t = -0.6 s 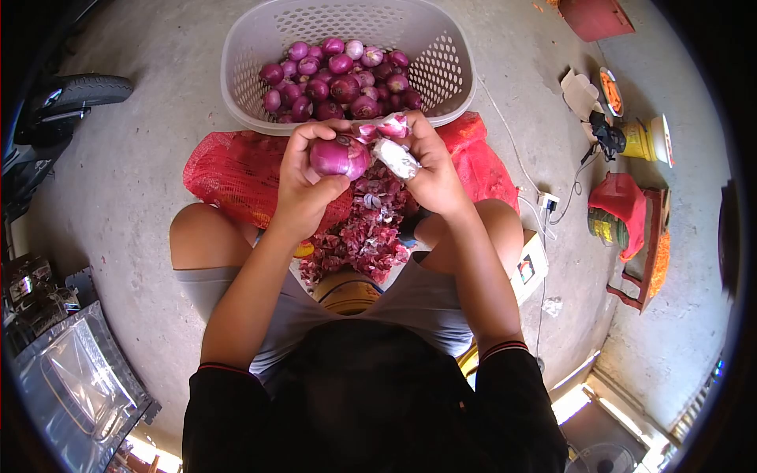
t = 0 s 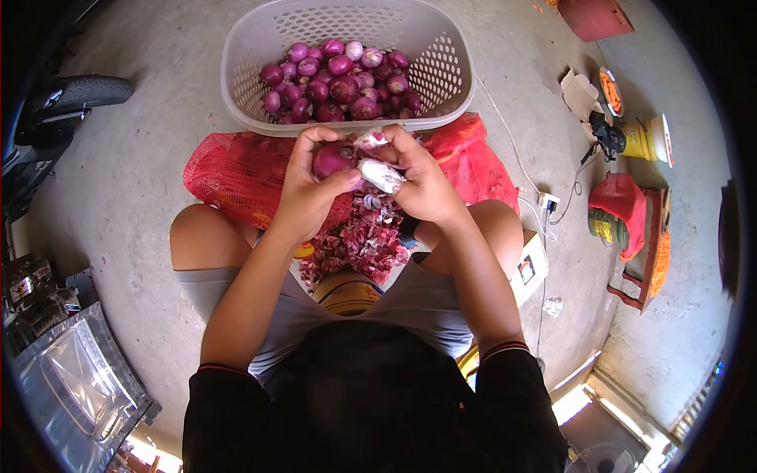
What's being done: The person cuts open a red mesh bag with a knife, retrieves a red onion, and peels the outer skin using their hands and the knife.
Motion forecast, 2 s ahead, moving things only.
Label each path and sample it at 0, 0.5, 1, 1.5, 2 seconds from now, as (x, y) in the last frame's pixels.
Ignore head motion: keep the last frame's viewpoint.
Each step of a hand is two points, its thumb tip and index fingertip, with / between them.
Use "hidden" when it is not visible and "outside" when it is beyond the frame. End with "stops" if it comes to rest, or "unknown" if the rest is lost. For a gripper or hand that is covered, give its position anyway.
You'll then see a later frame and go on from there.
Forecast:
red onion: (335, 160) (342, 149) (345, 146) (352, 153) (328, 141)
small knife: (368, 153) (375, 146) (385, 143) (411, 119) (390, 146)
piece of onion skin: (370, 140) (378, 134) (382, 129) (394, 109) hidden
left hand: (357, 176)/(334, 136) (352, 169)/(344, 125) (358, 169)/(342, 118) (363, 174)/(341, 122) (336, 160)/(313, 116)
right hand: (370, 175)/(368, 141) (377, 167)/(374, 135) (377, 165)/(382, 128) (393, 137)/(407, 107) (391, 195)/(383, 144)

